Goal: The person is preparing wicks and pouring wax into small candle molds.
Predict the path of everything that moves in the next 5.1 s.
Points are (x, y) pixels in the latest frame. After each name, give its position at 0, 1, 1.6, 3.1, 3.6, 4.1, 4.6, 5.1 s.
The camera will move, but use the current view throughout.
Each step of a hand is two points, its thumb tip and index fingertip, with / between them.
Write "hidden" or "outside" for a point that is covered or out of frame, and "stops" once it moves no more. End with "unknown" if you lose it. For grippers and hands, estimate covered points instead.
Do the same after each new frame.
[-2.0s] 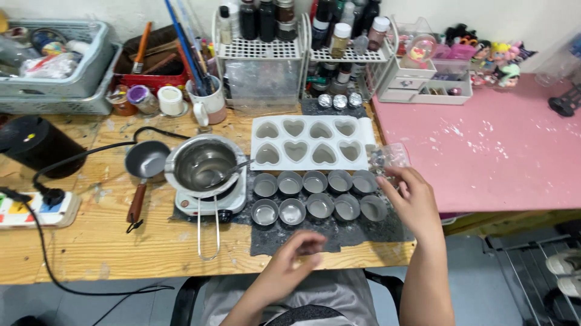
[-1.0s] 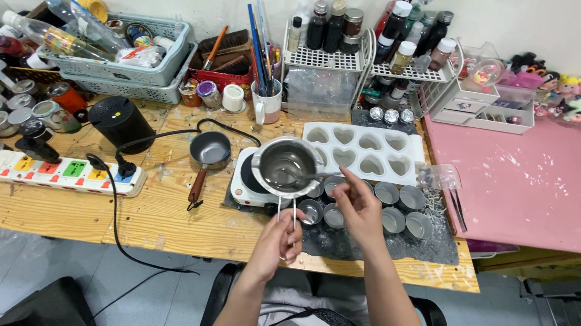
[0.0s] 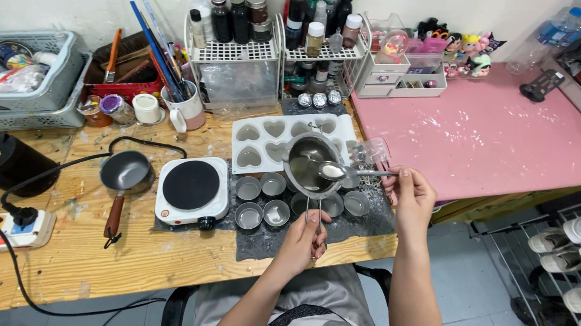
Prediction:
steel melting pot with wire handle: (314, 165) (298, 163) (300, 168) (246, 170) (256, 173) (249, 175) (223, 173) (228, 177)
metal spoon: (356, 172) (374, 168) (325, 176) (319, 173) (277, 172) (303, 171) (323, 171) (333, 161)
left hand: (315, 215)/(328, 222) (304, 213)/(317, 219) (308, 218)/(320, 226) (267, 219)/(281, 221) (275, 222)/(289, 228) (270, 222)/(284, 228) (249, 224)/(265, 224) (251, 227)/(267, 230)
right hand: (405, 169)/(392, 169) (418, 181)/(409, 177) (362, 167)/(352, 169) (350, 175)/(343, 172) (321, 174)/(315, 173) (351, 157)/(339, 162) (360, 166)/(350, 168) (384, 164)/(371, 163)

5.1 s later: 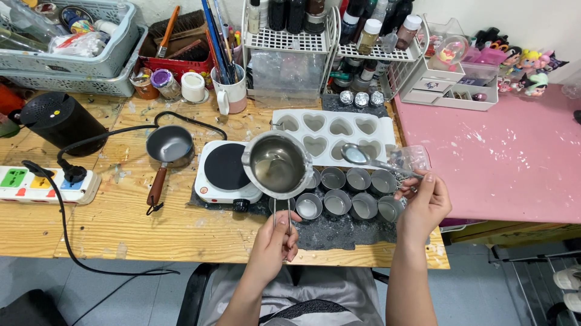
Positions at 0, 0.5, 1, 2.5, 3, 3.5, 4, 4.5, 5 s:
steel melting pot with wire handle: (278, 164) (298, 169) (299, 169) (286, 174) (298, 171) (254, 162) (246, 164) (268, 164) (233, 161)
metal spoon: (379, 164) (329, 168) (326, 178) (336, 173) (324, 180) (343, 169) (331, 156) (296, 172) (306, 159)
left hand: (284, 217)/(299, 222) (298, 222)/(312, 230) (298, 224)/(310, 231) (286, 228)/(300, 236) (299, 224)/(312, 232) (266, 217)/(282, 219) (259, 217)/(276, 220) (277, 221)/(290, 226) (252, 214)/(268, 217)
right hand: (431, 175)/(416, 172) (362, 175)/(354, 172) (366, 165)/(353, 168) (382, 178)/(372, 176) (367, 167)/(354, 170) (383, 165)/(373, 166) (382, 158)/(370, 158) (331, 160)/(320, 163) (354, 145)/(341, 149)

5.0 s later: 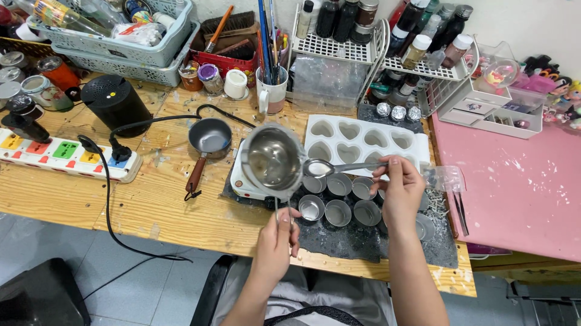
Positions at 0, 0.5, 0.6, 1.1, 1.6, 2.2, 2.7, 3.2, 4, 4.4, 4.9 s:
steel melting pot with wire handle: (273, 159) (250, 158) (249, 158) (255, 159) (312, 167) (389, 195) (394, 200) (359, 179) (384, 190) (385, 192) (347, 172)
metal spoon: (343, 167) (349, 174) (350, 175) (343, 202) (421, 203) (419, 212) (402, 219) (439, 232) (408, 200) (397, 205) (435, 200)
left hand: (285, 214)/(300, 218) (267, 211)/(283, 213) (267, 212)/(283, 214) (271, 214)/(286, 215) (321, 231)/(325, 229) (374, 254)/(377, 258) (377, 258)/(380, 263) (354, 238)/(359, 243) (370, 246)/(374, 251) (370, 246)/(374, 253) (343, 227)/(350, 234)
right hand: (395, 159)/(381, 161) (386, 168)/(375, 170) (390, 169)/(378, 170) (371, 205)/(364, 202) (482, 226)/(468, 218) (456, 244)/(448, 233) (457, 230)/(442, 227) (493, 254)/(481, 246) (445, 221)/(434, 213) (452, 211)/(436, 208) (473, 217)/(462, 211)

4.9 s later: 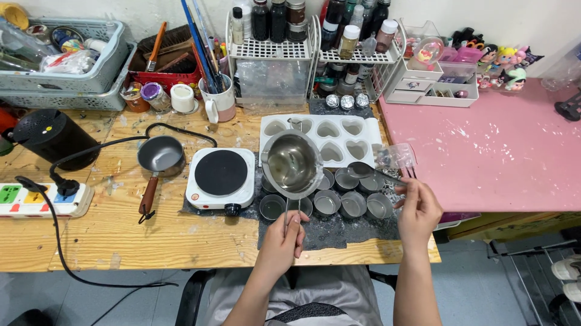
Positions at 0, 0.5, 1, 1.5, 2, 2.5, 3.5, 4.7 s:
steel melting pot with wire handle: (291, 164) (291, 140) (330, 130) (339, 129) (305, 122) (226, 153) (214, 160) (214, 160)
metal spoon: (380, 175) (387, 168) (378, 150) (369, 146) (339, 136) (252, 164) (235, 173) (235, 173)
left hand: (298, 217)/(307, 222) (296, 196)/(298, 198) (314, 175)/(308, 175) (312, 174)/(311, 171) (307, 167)/(310, 172) (238, 201)/(247, 205) (204, 230)/(244, 215) (239, 215)/(227, 213)
right hand: (412, 183)/(403, 180) (430, 182)/(420, 177) (416, 165)/(407, 158) (393, 157)/(385, 149) (367, 151)/(359, 142) (270, 185)/(261, 172) (265, 231)/(284, 215) (389, 199)/(394, 187)

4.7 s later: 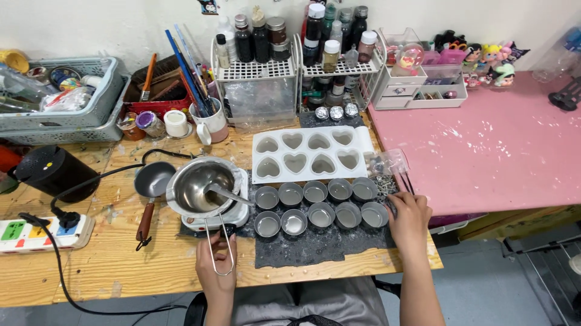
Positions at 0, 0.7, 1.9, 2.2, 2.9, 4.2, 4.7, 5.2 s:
small candle wick: hidden hidden (337, 232) (327, 242) (324, 242) (332, 229) (326, 229) (327, 190)
left hand: (234, 237)/(222, 237) (232, 261)/(201, 252) (330, 242)/(337, 226) (320, 249)/(322, 240) (319, 245)/(319, 236) (325, 235)/(327, 228) (321, 231)/(323, 224) (319, 192)/(328, 183)
right hand: (385, 208)/(389, 196) (396, 201)/(398, 196) (343, 237)/(346, 231) (330, 249)/(332, 236) (329, 244)/(331, 241) (338, 231)/(338, 224) (326, 237)/(328, 224) (328, 194)/(330, 185)

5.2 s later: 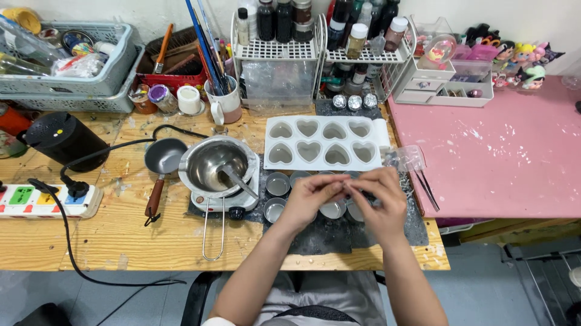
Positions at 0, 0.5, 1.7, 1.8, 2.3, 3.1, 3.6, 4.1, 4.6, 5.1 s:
small candle wick: (346, 185) (335, 169) (335, 165) (335, 166) (337, 166) (335, 152) (312, 150) stops
left hand: (336, 186)/(346, 177) (329, 167)/(339, 165) (325, 164)/(337, 162) (326, 166)/(335, 164) (328, 169)/(336, 164) (327, 178)/(323, 172) (323, 183)/(311, 169) stops
right hand: (349, 188)/(352, 180) (337, 172)/(341, 166) (341, 170)/(344, 164) (340, 169)/(344, 163) (343, 168)/(345, 163) (339, 156)/(338, 149) (314, 153)/(315, 148) stops

